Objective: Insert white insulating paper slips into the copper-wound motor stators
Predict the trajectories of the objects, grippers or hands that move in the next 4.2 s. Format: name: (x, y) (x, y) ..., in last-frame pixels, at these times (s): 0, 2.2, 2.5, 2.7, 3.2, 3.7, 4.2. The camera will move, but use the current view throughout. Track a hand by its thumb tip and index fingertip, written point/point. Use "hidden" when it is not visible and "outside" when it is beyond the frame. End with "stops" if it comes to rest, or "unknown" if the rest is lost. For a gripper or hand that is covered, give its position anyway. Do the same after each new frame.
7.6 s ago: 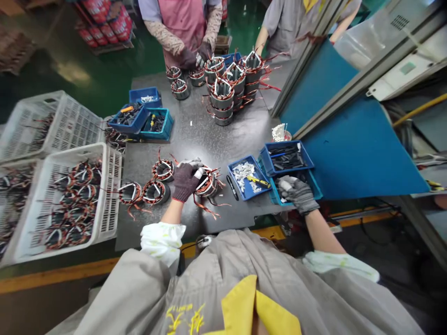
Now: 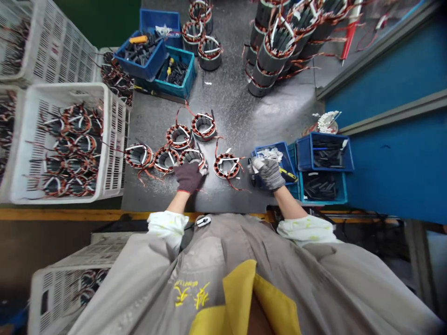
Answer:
copper-wound motor stator: (226, 167) (226, 167) (226, 167) (226, 167) (231, 167) (226, 179) (226, 179)
left hand: (205, 171)/(199, 168) (267, 160)/(267, 155) unknown
right hand: (252, 159)/(255, 168) (259, 164)/(252, 168) (290, 181)/(281, 184) (309, 181)/(307, 180) (314, 175)/(312, 178) (247, 171)/(248, 174) (247, 170)/(248, 173)

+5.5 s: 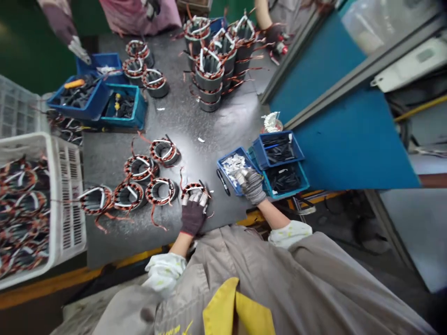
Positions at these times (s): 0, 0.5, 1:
copper-wound motor stator: (195, 196) (184, 171) (178, 179)
left hand: (205, 203)/(206, 194) (193, 177)/(188, 168) (197, 217)/(192, 206)

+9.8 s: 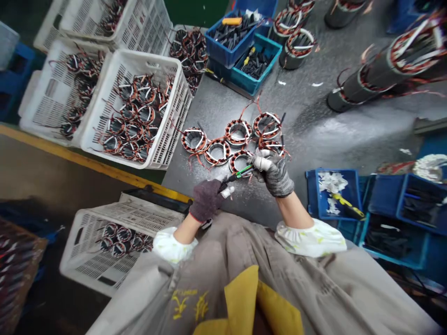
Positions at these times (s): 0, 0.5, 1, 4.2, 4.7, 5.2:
copper-wound motor stator: (194, 140) (194, 140) (194, 140) (131, 82) (165, 88) hidden
copper-wound motor stator: (242, 164) (242, 164) (242, 164) (242, 164) (242, 164) (215, 150)
black and green marker pen: (240, 173) (285, 197) hidden hidden hidden hidden
left hand: (228, 189)/(222, 179) (274, 203)/(266, 203) (199, 171)/(195, 165) (133, 84)/(137, 81) (168, 101)/(170, 98) (212, 166)/(224, 156)
right hand: (249, 159)/(253, 164) (316, 183)/(293, 183) (324, 183)/(316, 174) unknown

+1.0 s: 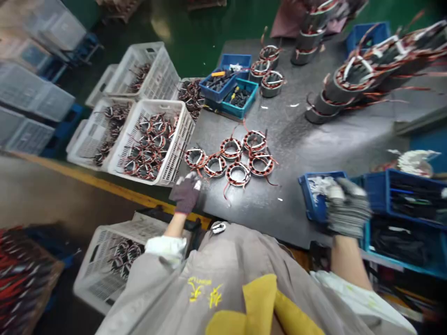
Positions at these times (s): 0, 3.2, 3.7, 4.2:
copper-wound motor stator: (195, 157) (151, 120) (176, 121) hidden
copper-wound motor stator: (238, 174) (238, 174) (238, 174) (214, 165)
left hand: (200, 182)/(197, 177) (152, 121)/(155, 119) (178, 130)/(179, 128) (212, 178)/(222, 169)

